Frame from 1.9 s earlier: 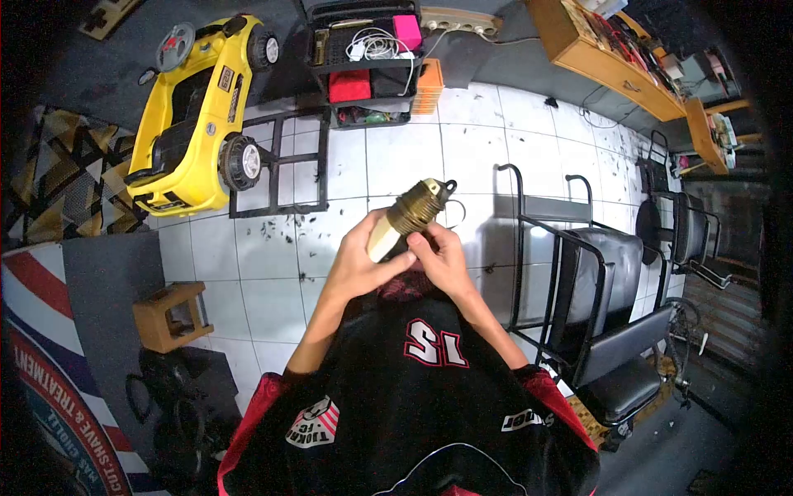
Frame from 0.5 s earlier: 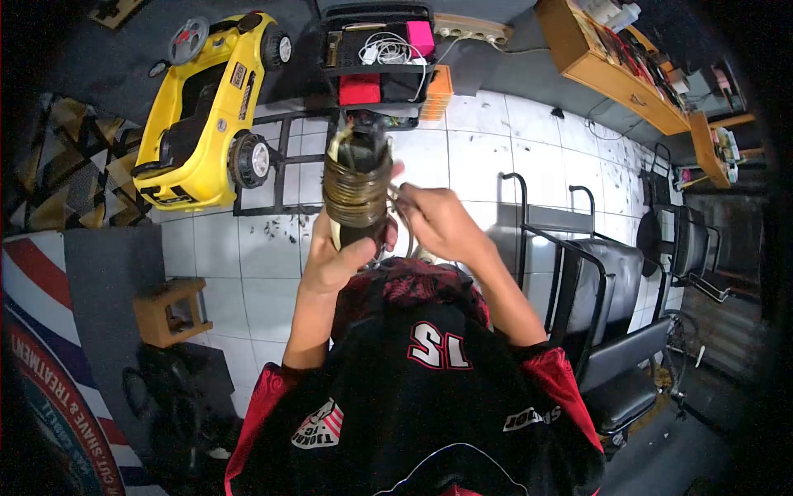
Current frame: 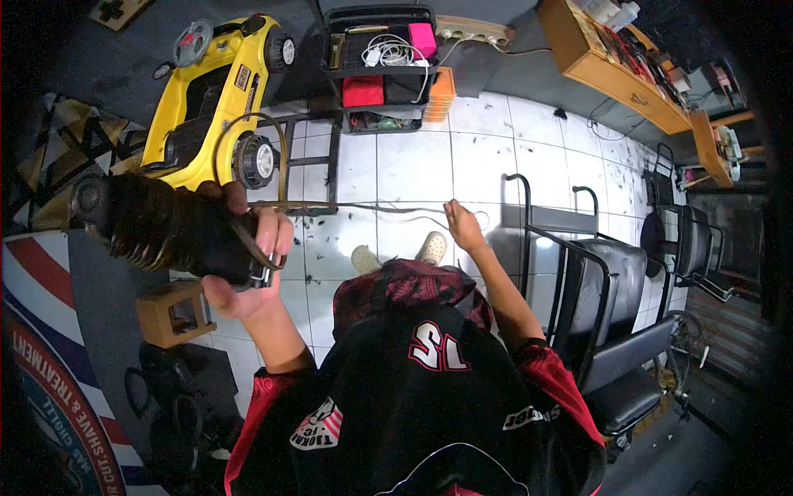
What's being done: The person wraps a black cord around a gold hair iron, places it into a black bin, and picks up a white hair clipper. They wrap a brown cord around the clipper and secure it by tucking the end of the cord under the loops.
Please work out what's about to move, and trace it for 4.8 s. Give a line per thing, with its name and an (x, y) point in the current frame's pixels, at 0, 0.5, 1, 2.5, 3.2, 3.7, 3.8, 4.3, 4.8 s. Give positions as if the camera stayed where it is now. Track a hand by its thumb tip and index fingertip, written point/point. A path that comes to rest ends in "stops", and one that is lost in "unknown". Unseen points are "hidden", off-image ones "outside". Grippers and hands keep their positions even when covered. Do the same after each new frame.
white and black hair clipper with brown cord: (174, 231) (358, 196) (273, 195) (218, 210) (275, 197) (345, 191) (332, 188) (377, 203) (375, 199)
left hand: (215, 300)/(219, 180) (382, 245)/(379, 181) (291, 262)/(307, 173) (195, 279)/(240, 172) (306, 264)/(307, 176) (373, 250)/(371, 173) (351, 243)/(361, 177) (386, 258)/(384, 175) (383, 243)/(385, 191)
right hand: (445, 207)/(451, 209) (409, 215)/(403, 210) (427, 215)/(433, 214) (455, 202)/(450, 210) (458, 193)/(478, 161) (417, 232)/(407, 213) (452, 201)/(439, 198) (432, 246)/(432, 160) (415, 212)/(406, 202)

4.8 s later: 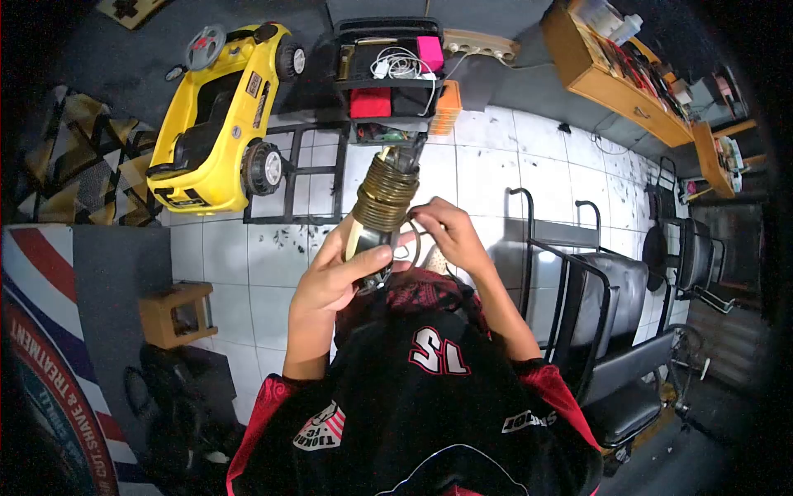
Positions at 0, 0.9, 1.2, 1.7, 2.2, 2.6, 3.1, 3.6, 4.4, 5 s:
white and black hair clipper with brown cord: (382, 208) (340, 228) (314, 232) (243, 210) (351, 251) (404, 281) (404, 238) (367, 180) (426, 236) (418, 242)
left hand: (389, 250)/(392, 201) (332, 268)/(312, 227) (303, 272)/(279, 235) (250, 233)/(236, 212) (356, 277)/(352, 243) (379, 299)/(393, 259) (387, 257)/(387, 206) (378, 204)/(349, 170) (425, 264)/(417, 232) (424, 263)/(398, 240)
right hand: (419, 222)/(411, 213) (361, 217)/(361, 210) (338, 235)/(335, 228) (370, 257)/(367, 256) (359, 236)/(363, 244) (406, 208)/(415, 205) (407, 258)/(400, 255) (431, 263)/(426, 257) (450, 227)/(456, 223) (430, 237)/(436, 225)

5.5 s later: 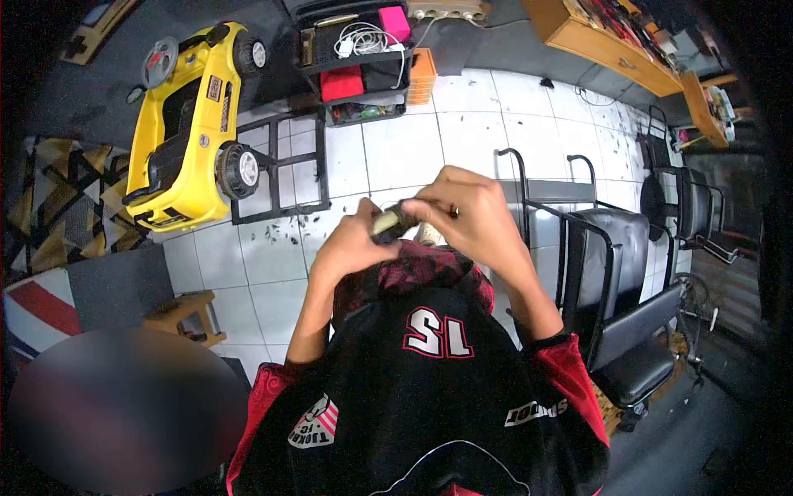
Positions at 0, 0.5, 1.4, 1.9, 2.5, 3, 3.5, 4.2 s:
white and black hair clipper with brown cord: (393, 223) (424, 261) (323, 171) (385, 201) (429, 262) (435, 262) (448, 265) (446, 260)
left hand: (398, 245)/(376, 213) (409, 289)/(405, 234) (340, 201)/(324, 181) (387, 235)/(370, 197) (415, 288)/(414, 241) (425, 291)/(422, 244) (422, 281)/(434, 250) (417, 290)/(449, 278)
right hand: (412, 211)/(421, 200) (405, 212)/(409, 208) (440, 227)/(442, 219) (438, 260)/(436, 258) (406, 202)/(418, 196) (413, 248)/(397, 221) (430, 224)/(421, 218) (402, 183)/(394, 182)

